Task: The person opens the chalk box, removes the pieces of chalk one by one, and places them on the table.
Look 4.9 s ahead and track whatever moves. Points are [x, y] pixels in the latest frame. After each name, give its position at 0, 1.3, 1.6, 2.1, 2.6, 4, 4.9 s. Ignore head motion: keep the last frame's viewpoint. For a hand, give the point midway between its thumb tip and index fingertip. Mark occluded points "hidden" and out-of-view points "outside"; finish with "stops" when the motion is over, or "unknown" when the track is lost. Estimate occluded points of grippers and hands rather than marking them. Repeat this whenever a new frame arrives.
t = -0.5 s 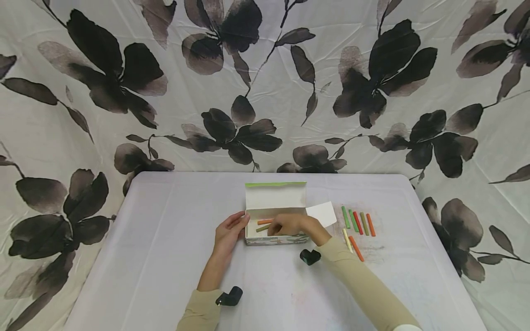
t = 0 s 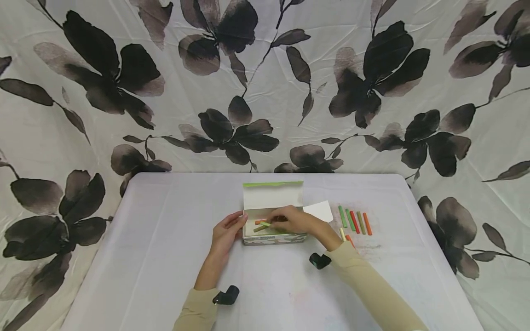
light green chalk stick: [266, 224] [321, 206] [334, 209] [353, 220] [365, 236] [359, 244] [359, 244]
right hand: [262, 225] [311, 202] [324, 205] [344, 216] [355, 230] [348, 219] [318, 194]

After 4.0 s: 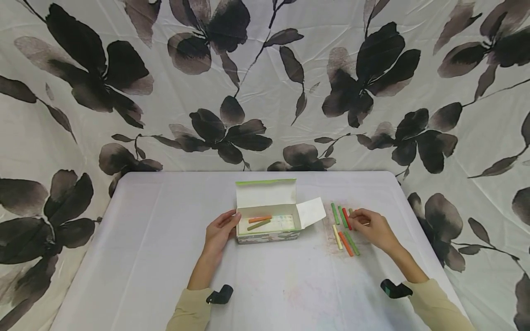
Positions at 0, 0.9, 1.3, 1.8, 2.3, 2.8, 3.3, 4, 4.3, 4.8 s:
olive brown chalk stick: [259, 224] [259, 224] [259, 224] [259, 224] [259, 224] [259, 224] [253, 228] [270, 216] [280, 213] [301, 207]
right hand: [340, 218] [311, 194] [289, 197] [269, 208] [256, 221] [250, 224] [245, 228] [260, 221] [270, 212] [290, 205]

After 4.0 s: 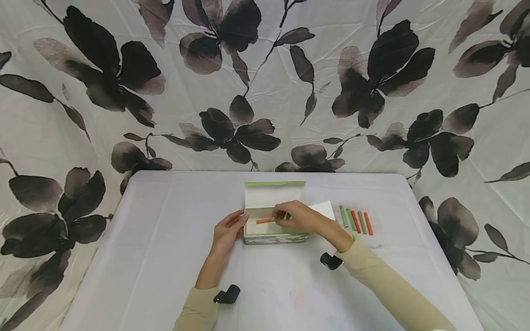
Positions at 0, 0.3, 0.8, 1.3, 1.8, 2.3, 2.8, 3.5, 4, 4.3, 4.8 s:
olive brown chalk stick: [277, 216] [288, 214] [310, 208] [331, 206] [353, 215] [365, 231] [367, 245] stops
right hand: [267, 221] [278, 213] [298, 205] [321, 203] [342, 211] [354, 225] [357, 238] [355, 230] [345, 209] [331, 201] [301, 200]

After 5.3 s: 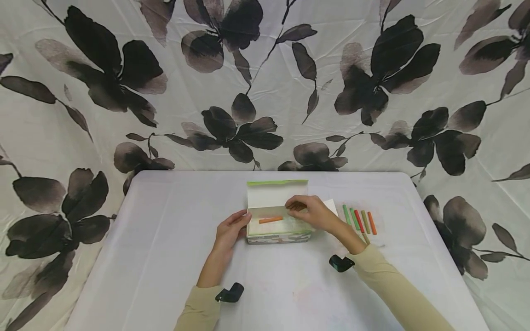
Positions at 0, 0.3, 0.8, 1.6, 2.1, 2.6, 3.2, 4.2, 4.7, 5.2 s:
orange chalk stick: [271, 220] [271, 220] [271, 220] [263, 221] [267, 223] [282, 216] [306, 209] [351, 209] [368, 220] [378, 239]
right hand: [279, 210] [272, 216] [264, 220] [259, 222] [259, 223] [272, 216] [295, 207] [340, 206] [359, 218] [368, 233]

